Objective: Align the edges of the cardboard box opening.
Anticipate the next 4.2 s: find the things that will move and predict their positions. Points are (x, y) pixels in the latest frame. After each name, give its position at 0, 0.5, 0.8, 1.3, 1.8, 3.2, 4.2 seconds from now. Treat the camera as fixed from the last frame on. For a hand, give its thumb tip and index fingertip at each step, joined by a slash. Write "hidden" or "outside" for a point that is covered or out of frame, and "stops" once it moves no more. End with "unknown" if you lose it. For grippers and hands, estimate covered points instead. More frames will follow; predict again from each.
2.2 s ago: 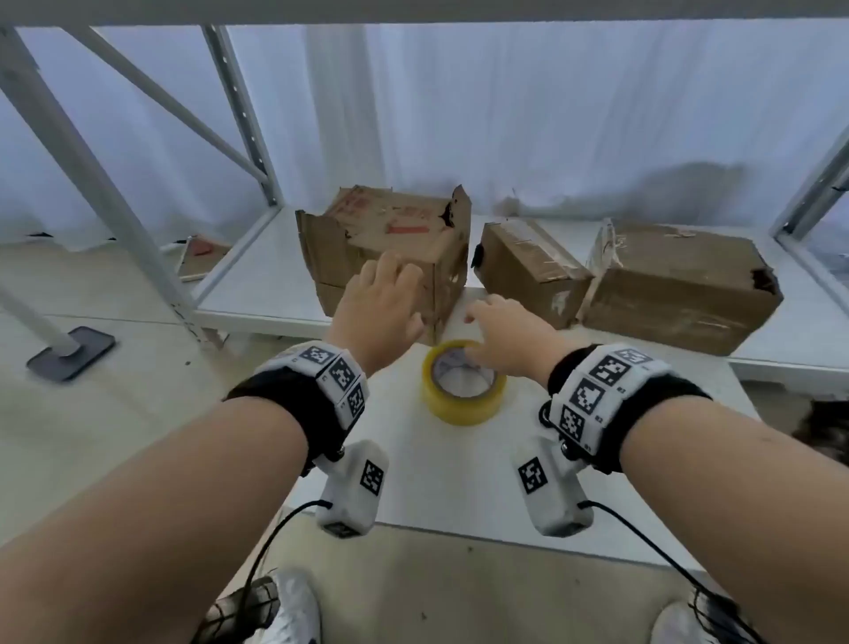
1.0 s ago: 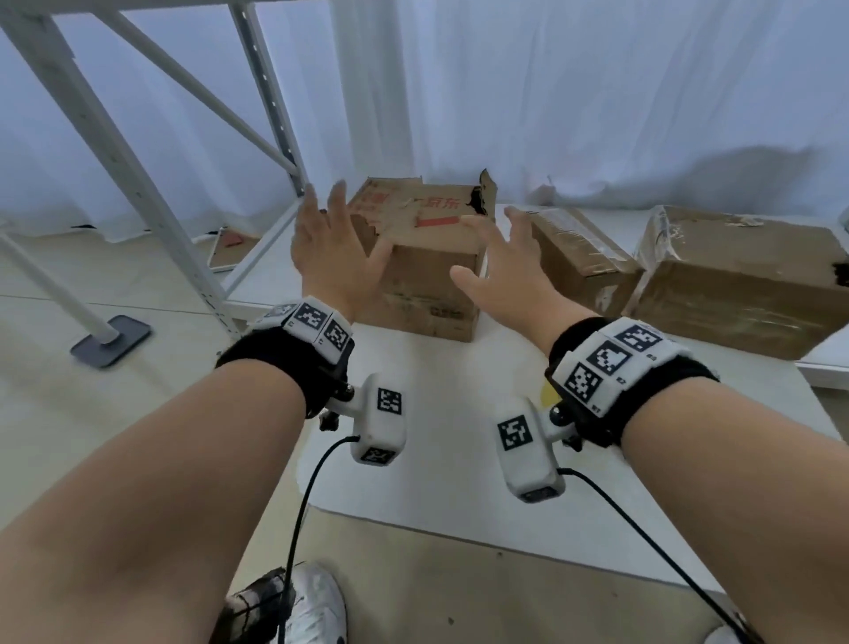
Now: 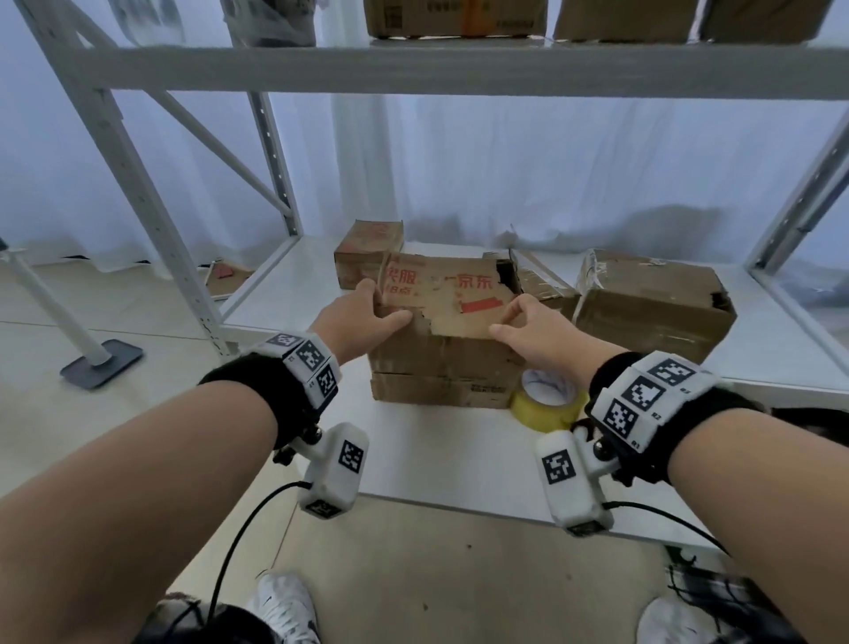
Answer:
left hand: (412, 311)/(386, 305) (392, 315)/(385, 317) (401, 307)/(391, 310) (400, 325)/(378, 325) (388, 334)/(376, 333) (388, 332)/(375, 339) (375, 329)/(368, 339)
right hand: (485, 326)/(497, 322) (452, 323)/(443, 307) (433, 328)/(423, 309) (431, 322)/(435, 298) (423, 330)/(409, 321) (413, 338)/(402, 323) (410, 339)/(400, 323)

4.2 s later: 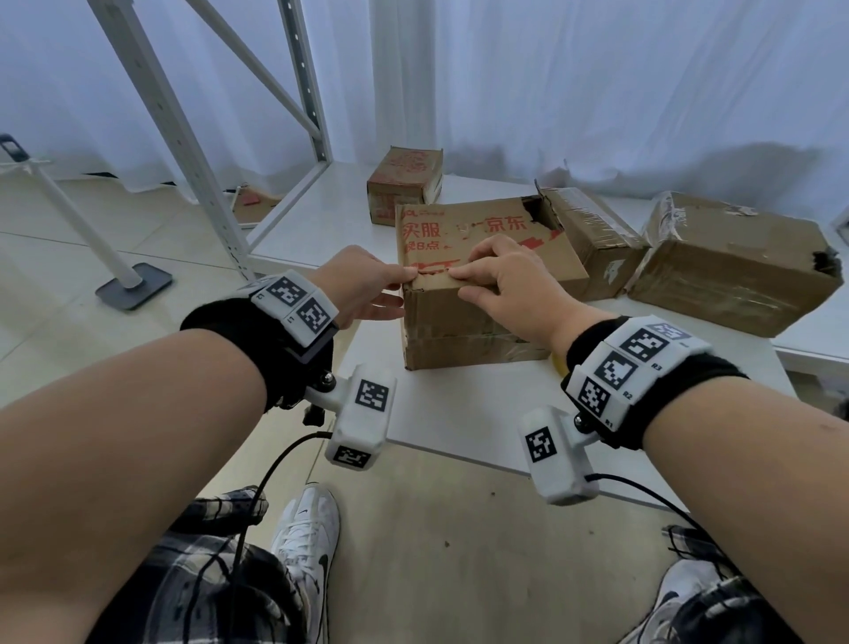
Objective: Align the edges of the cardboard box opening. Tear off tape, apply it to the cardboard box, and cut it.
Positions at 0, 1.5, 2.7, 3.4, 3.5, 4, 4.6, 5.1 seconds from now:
yellow tape roll: (560, 365) (560, 365) (560, 365) (560, 365) (560, 365) (560, 365) (560, 365) (617, 353)
large cardboard box with red print: (483, 281) (485, 282) (484, 280) (472, 265) (475, 259) (478, 256) (480, 260) (485, 288)
left hand: (419, 271)/(410, 281) (421, 273)/(409, 280) (425, 272)/(412, 274) (423, 257)/(408, 258) (424, 249)/(412, 253) (420, 253)/(410, 263) (524, 249)/(513, 254) (599, 389)/(593, 367)
right hand: (458, 284)/(447, 266) (454, 288)/(451, 265) (445, 296)/(444, 260) (454, 282)/(441, 235) (458, 273)/(445, 225) (451, 275)/(442, 232) (578, 278)/(558, 260) (656, 367)/(649, 331)

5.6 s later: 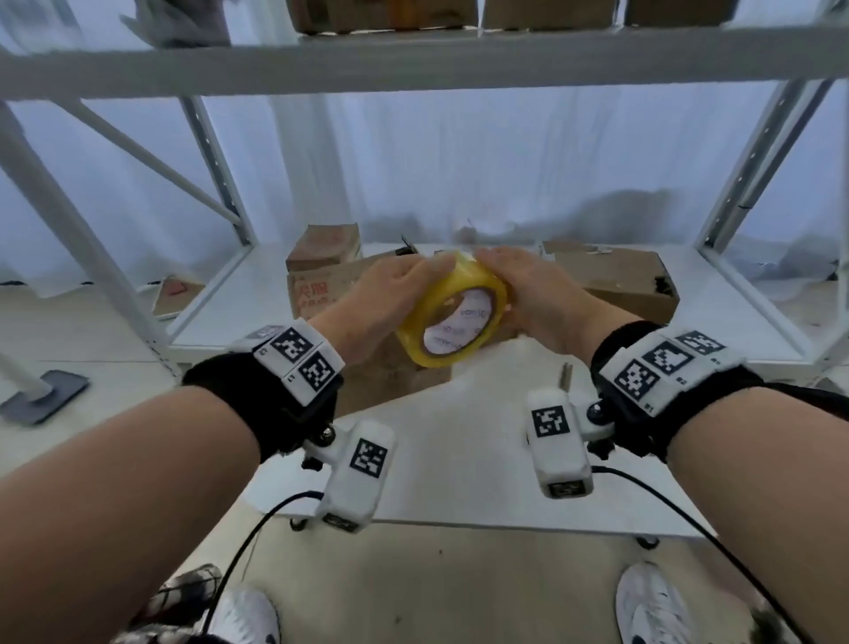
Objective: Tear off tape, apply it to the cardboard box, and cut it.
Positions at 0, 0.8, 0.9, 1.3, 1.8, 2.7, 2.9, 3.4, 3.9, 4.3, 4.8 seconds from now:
yellow tape roll: (452, 312) (409, 322) (403, 315) (387, 321) (393, 318) (396, 300) (411, 310) (407, 336) (427, 317) (420, 327) (410, 303)
left hand: (452, 253)/(459, 282) (415, 251)/(423, 279) (406, 242)/(411, 267) (385, 245)/(376, 279) (390, 240)/(389, 274) (392, 262)/(377, 243) (412, 287)/(407, 258) (414, 315)/(426, 275) (429, 325)/(433, 280) (428, 315)/(435, 279) (383, 280)/(387, 256)
right hand: (472, 257)/(463, 266) (410, 269)/(421, 288) (416, 272)/(414, 283) (407, 300)/(412, 305) (392, 272)/(392, 284) (426, 280)/(433, 265) (432, 284)/(432, 254) (403, 314)/(417, 259) (445, 308)/(447, 261) (442, 299)/(423, 266) (424, 299)/(430, 299)

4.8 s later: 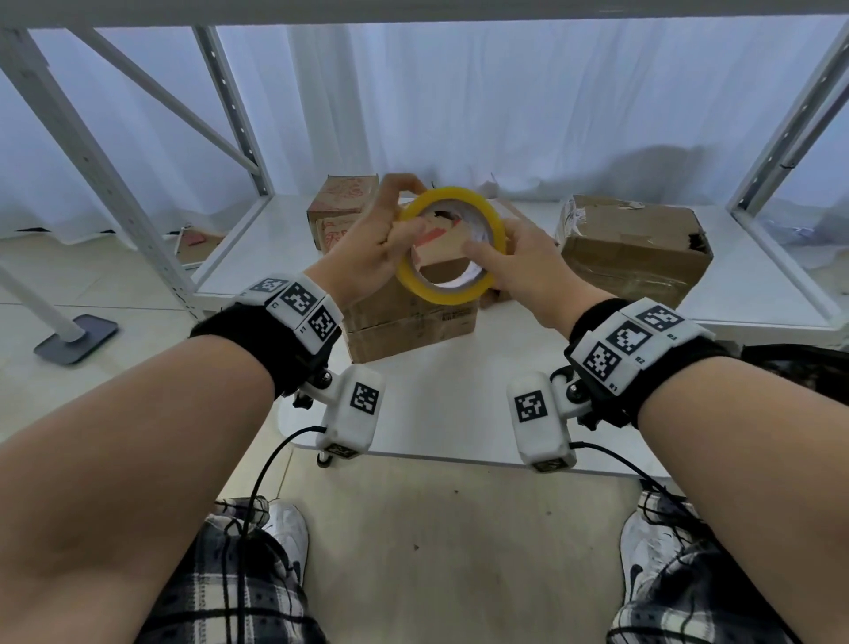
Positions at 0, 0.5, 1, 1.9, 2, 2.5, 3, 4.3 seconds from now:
yellow tape roll: (450, 246) (461, 276) (428, 288) (439, 271) (439, 269) (438, 223) (427, 247) (440, 262)
left hand: (422, 223)/(426, 198) (475, 229)/(462, 223) (431, 223)/(426, 248) (434, 203)/(421, 246) (434, 200)/(425, 244) (448, 204)/(439, 210) (447, 223)/(451, 227) (451, 212)/(439, 215)
right hand: (461, 244)/(465, 245) (474, 258)/(474, 220) (443, 260)/(446, 279) (451, 251)/(444, 254) (442, 245)/(444, 248) (456, 209)/(456, 174) (459, 240)/(447, 178) (468, 256)/(454, 212)

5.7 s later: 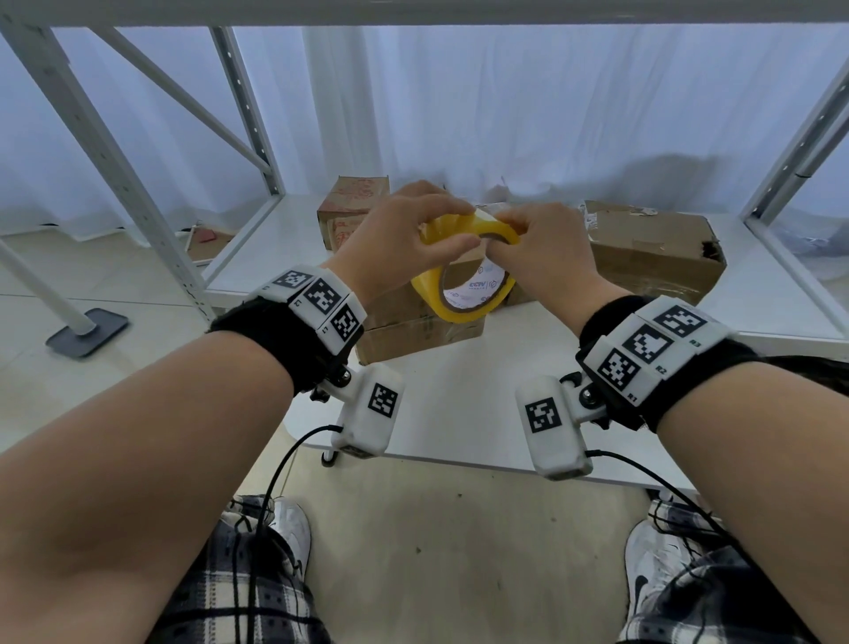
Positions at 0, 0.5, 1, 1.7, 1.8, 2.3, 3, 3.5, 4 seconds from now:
left hand: (476, 234)/(473, 207) (469, 239)/(462, 218) (483, 239)/(477, 205) (476, 235)/(472, 214) (475, 240)/(464, 230) (486, 237)/(472, 217) (478, 229)/(481, 212) (477, 236)/(477, 224) (478, 234)/(477, 220)
right hand: (484, 239)/(480, 242) (476, 235)/(465, 224) (484, 230)/(472, 221) (480, 234)/(468, 231) stops

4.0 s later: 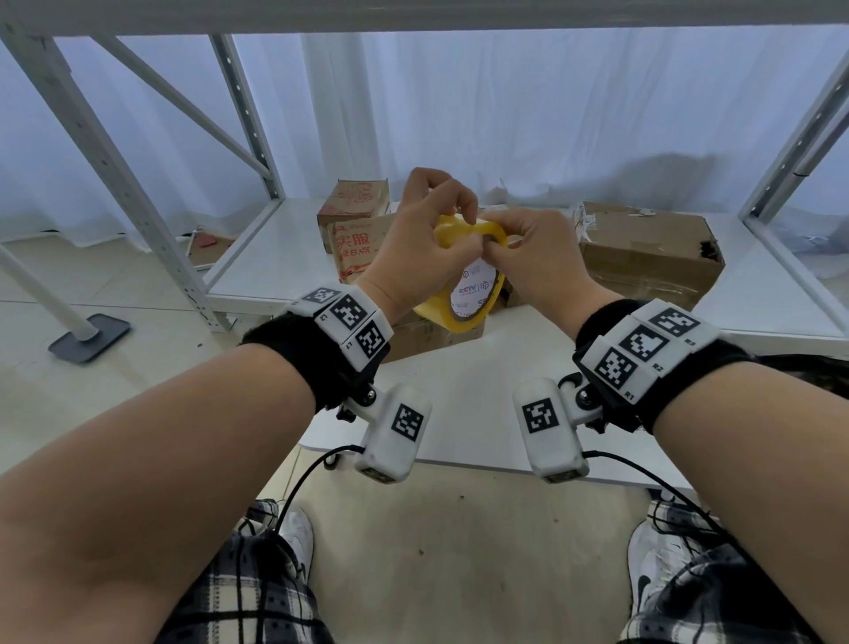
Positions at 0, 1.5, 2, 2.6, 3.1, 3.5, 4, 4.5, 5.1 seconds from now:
yellow tape roll: (463, 274) (451, 213) (457, 216) (462, 219) (461, 245) (463, 250) (452, 270) (431, 365) (439, 407)
left hand: (477, 238)/(475, 224) (481, 239)/(439, 186) (486, 247)/(448, 189) (495, 247)/(454, 197) (480, 245)/(460, 200) (485, 240)/(468, 197) (480, 254)/(462, 208) (459, 340)/(449, 312) (456, 371)/(455, 338)
right hand: (476, 239)/(464, 231) (486, 211)/(471, 198) (485, 208)/(483, 216) (477, 209)/(481, 195) (493, 206)/(492, 212) (490, 213)/(488, 217) (465, 231)/(473, 205) (457, 311)/(453, 319) (481, 309)/(479, 315)

